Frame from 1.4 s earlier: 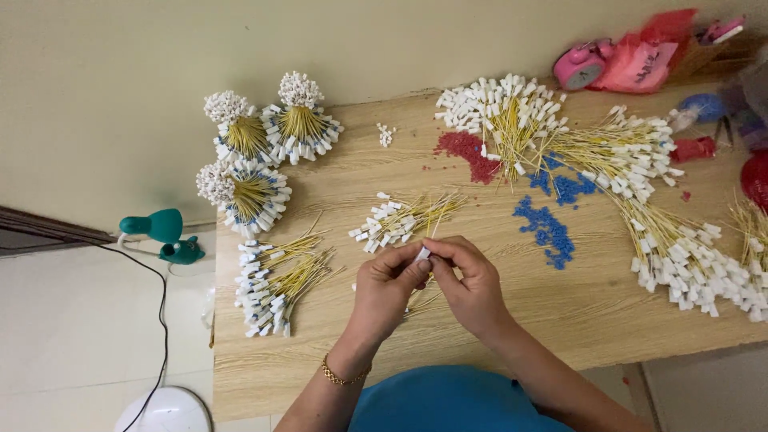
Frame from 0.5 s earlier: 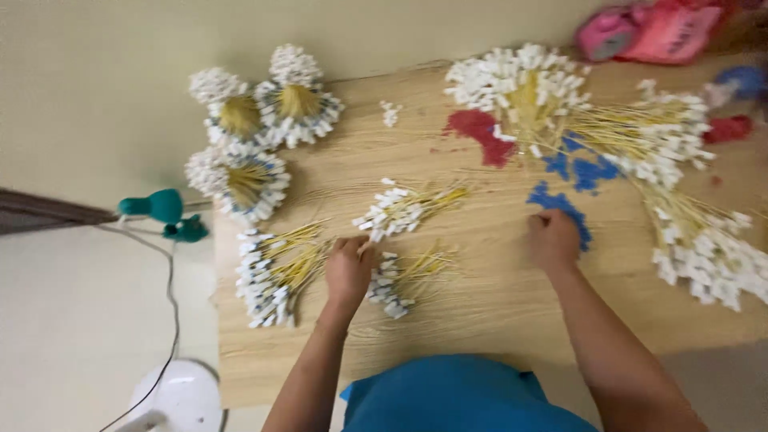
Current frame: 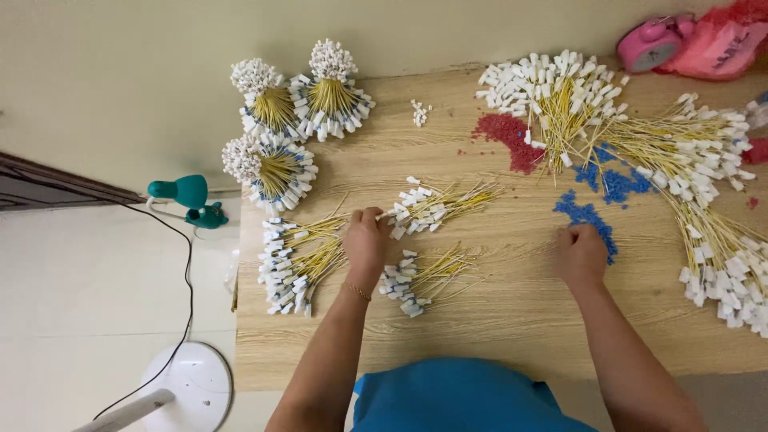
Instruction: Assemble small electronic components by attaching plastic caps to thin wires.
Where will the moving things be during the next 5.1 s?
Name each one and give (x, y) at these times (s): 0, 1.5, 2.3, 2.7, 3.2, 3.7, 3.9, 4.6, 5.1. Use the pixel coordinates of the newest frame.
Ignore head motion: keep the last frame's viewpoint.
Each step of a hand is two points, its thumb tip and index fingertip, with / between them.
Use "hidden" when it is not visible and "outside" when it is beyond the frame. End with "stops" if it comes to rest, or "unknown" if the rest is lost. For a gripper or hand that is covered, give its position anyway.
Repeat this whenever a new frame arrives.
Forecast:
yellow wire with white connector: hidden (507, 227) (502, 229) (508, 236) (499, 236) (430, 272) hidden hidden hidden
left hand: (387, 218)/(380, 214) (460, 261)/(465, 243) (484, 284)/(487, 266) (482, 286)/(485, 264) (478, 274)/(483, 261) (408, 280)/(406, 269) (406, 261)/(405, 253) (404, 210)/(405, 204) (442, 235)/(443, 223)
right hand: (561, 229)/(570, 235) (498, 263)/(493, 252) (488, 273)/(487, 266) (492, 273)/(485, 265) (485, 284)/(476, 264) (571, 252)/(577, 249) (573, 240)/(577, 238) (534, 250)/(536, 245) (485, 241)/(480, 233)

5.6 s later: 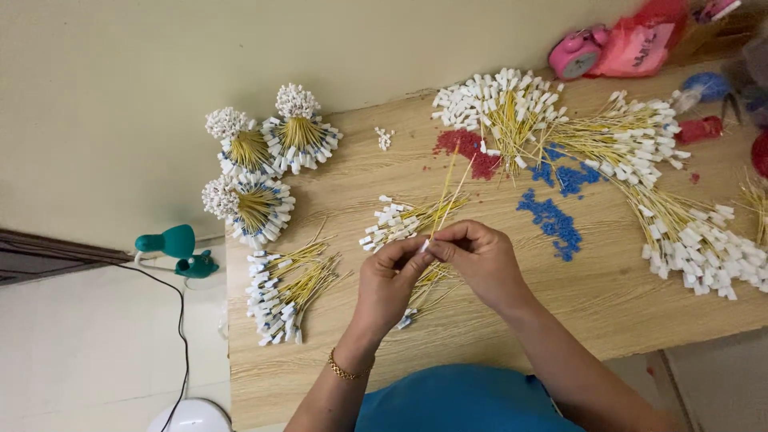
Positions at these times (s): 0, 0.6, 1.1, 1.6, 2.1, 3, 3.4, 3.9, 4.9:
yellow wire with white connector: (444, 209) (436, 219) (432, 225) (397, 265) hidden hidden hidden hidden hidden
yellow wire with white connector: hidden hidden hidden hidden hidden (443, 218) (433, 223) (429, 241) hidden
left hand: (428, 255)/(428, 241) (429, 256)/(431, 246) (423, 254)/(422, 244) (387, 275)/(383, 263) (395, 257)/(392, 251) (427, 261)/(431, 247) (423, 260)/(425, 246) (412, 265)/(413, 257) (366, 238)/(364, 236)
right hand: (437, 246)/(437, 241) (433, 249)/(429, 239) (434, 256)/(427, 246) (516, 214)/(516, 206) (500, 213)/(505, 213) (435, 250)/(433, 244) (428, 254)/(423, 243) (428, 261)/(423, 251) (497, 231)/(501, 232)

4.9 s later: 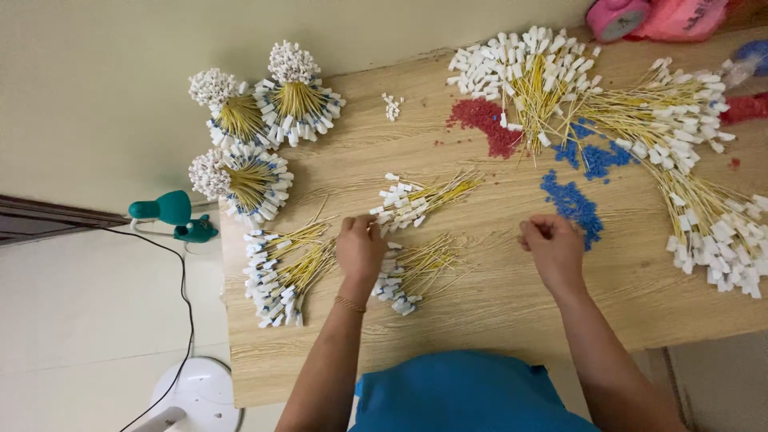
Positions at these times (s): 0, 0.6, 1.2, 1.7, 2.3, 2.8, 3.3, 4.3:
yellow wire with white connector: hidden hidden hidden hidden hidden hidden (437, 215) (466, 225)
left hand: (375, 223)/(372, 220) (392, 241)/(384, 235) (446, 282)/(448, 263) (438, 278)/(437, 262) (380, 246)/(373, 234) (377, 227)/(371, 217) (425, 258)/(422, 247) (446, 265)/(445, 250)
right hand: (526, 224)/(529, 224) (466, 249)/(461, 242) (458, 274)/(456, 266) (453, 285)/(443, 267) (541, 201)/(551, 211) (518, 216)/(520, 221) (432, 257)/(432, 248) (455, 257)/(449, 248)

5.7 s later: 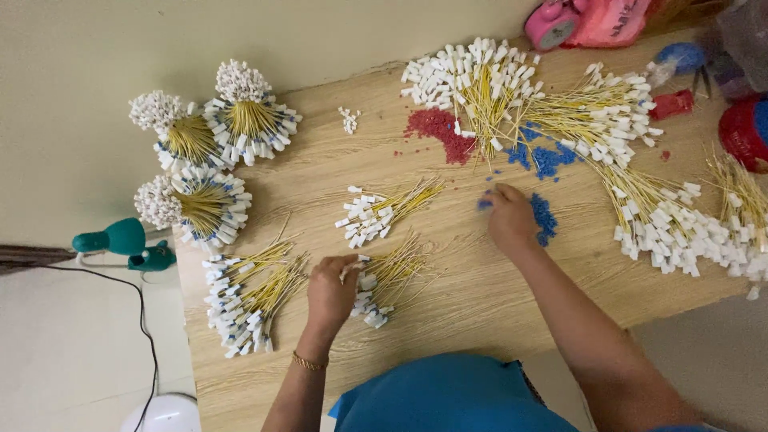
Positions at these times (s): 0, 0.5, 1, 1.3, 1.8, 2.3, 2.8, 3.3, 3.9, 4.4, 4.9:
yellow wire with white connector: hidden hidden hidden (372, 225) (418, 219) (419, 231) (384, 267) hidden hidden hidden hidden
left hand: (355, 269)/(355, 259) (344, 217)/(343, 207) (347, 227)/(345, 220) (355, 236)/(358, 230) (401, 270)/(403, 254) (404, 266)/(409, 254) (368, 280)/(370, 269) (355, 248)/(350, 242) (376, 249)/(369, 245) (411, 276)/(414, 263) (418, 289)/(417, 272)
right hand: (497, 209)/(488, 198) (461, 235)/(468, 230) (454, 236)/(461, 234) (448, 233)/(451, 223) (407, 265)/(403, 257) (414, 267)/(403, 251) (472, 248)/(476, 239) (463, 246)/(466, 245) (440, 244)/(435, 237) (420, 272)/(418, 265) (423, 288)/(411, 271)

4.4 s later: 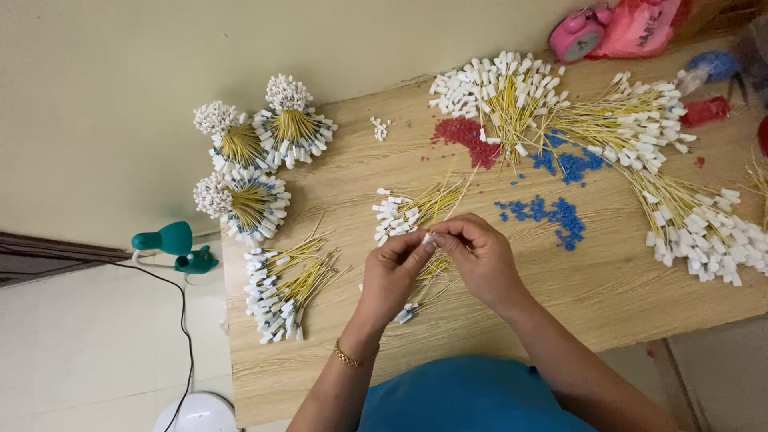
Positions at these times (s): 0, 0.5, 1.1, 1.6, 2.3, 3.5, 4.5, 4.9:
yellow wire with white connector: (450, 210) (446, 217) (409, 264) hidden hidden hidden hidden hidden
left hand: (430, 246)/(432, 237) (435, 255)/(435, 240) (398, 271)/(396, 267) (417, 230)/(410, 225) (402, 225)/(401, 220) (435, 249)/(437, 231) (398, 245)/(397, 235) (419, 224)/(412, 218)
right hand: (438, 239)/(436, 234) (440, 250)/(429, 234) (484, 241)/(490, 236) (477, 232)/(486, 235) (468, 237)/(467, 231) (444, 240)/(442, 228) (493, 221)/(503, 222) (505, 228)/(512, 231)

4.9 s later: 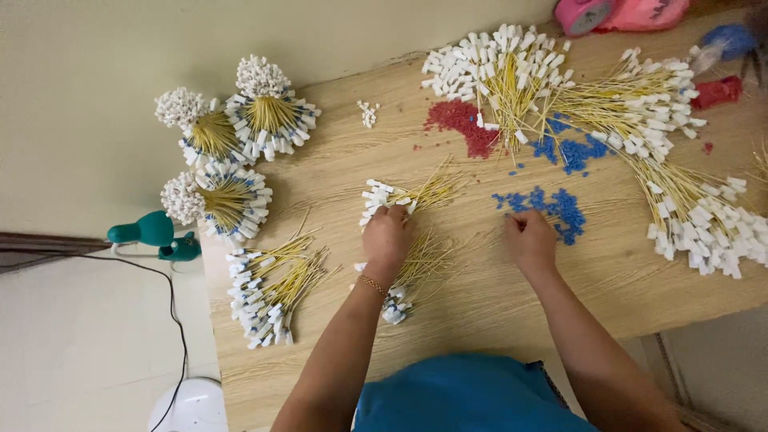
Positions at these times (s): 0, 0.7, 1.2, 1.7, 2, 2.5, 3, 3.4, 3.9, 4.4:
yellow wire with white connector: hidden (452, 210) (465, 213) (469, 214) (470, 217) (457, 222) (399, 255) hidden hidden hidden
yellow wire with white connector: hidden hidden hidden hidden hidden hidden hidden hidden (439, 205) (443, 222)
left hand: (413, 217)/(405, 210) (445, 243)/(443, 222) (438, 268)/(438, 239) (442, 275)/(447, 255) (445, 276)/(449, 254) (432, 265)/(436, 247) (388, 266)/(383, 250) (406, 224)/(401, 217) (423, 245)/(419, 227) (436, 275)/(437, 257)
right hand: (508, 219)/(515, 221) (469, 234)/(469, 224) (455, 258)/(451, 248) (455, 266)/(450, 257) (462, 259)/(456, 250) (444, 266)/(436, 253) (504, 215)/(511, 217) (492, 223)/(495, 226) (447, 240)/(442, 231) (439, 272)/(436, 264)

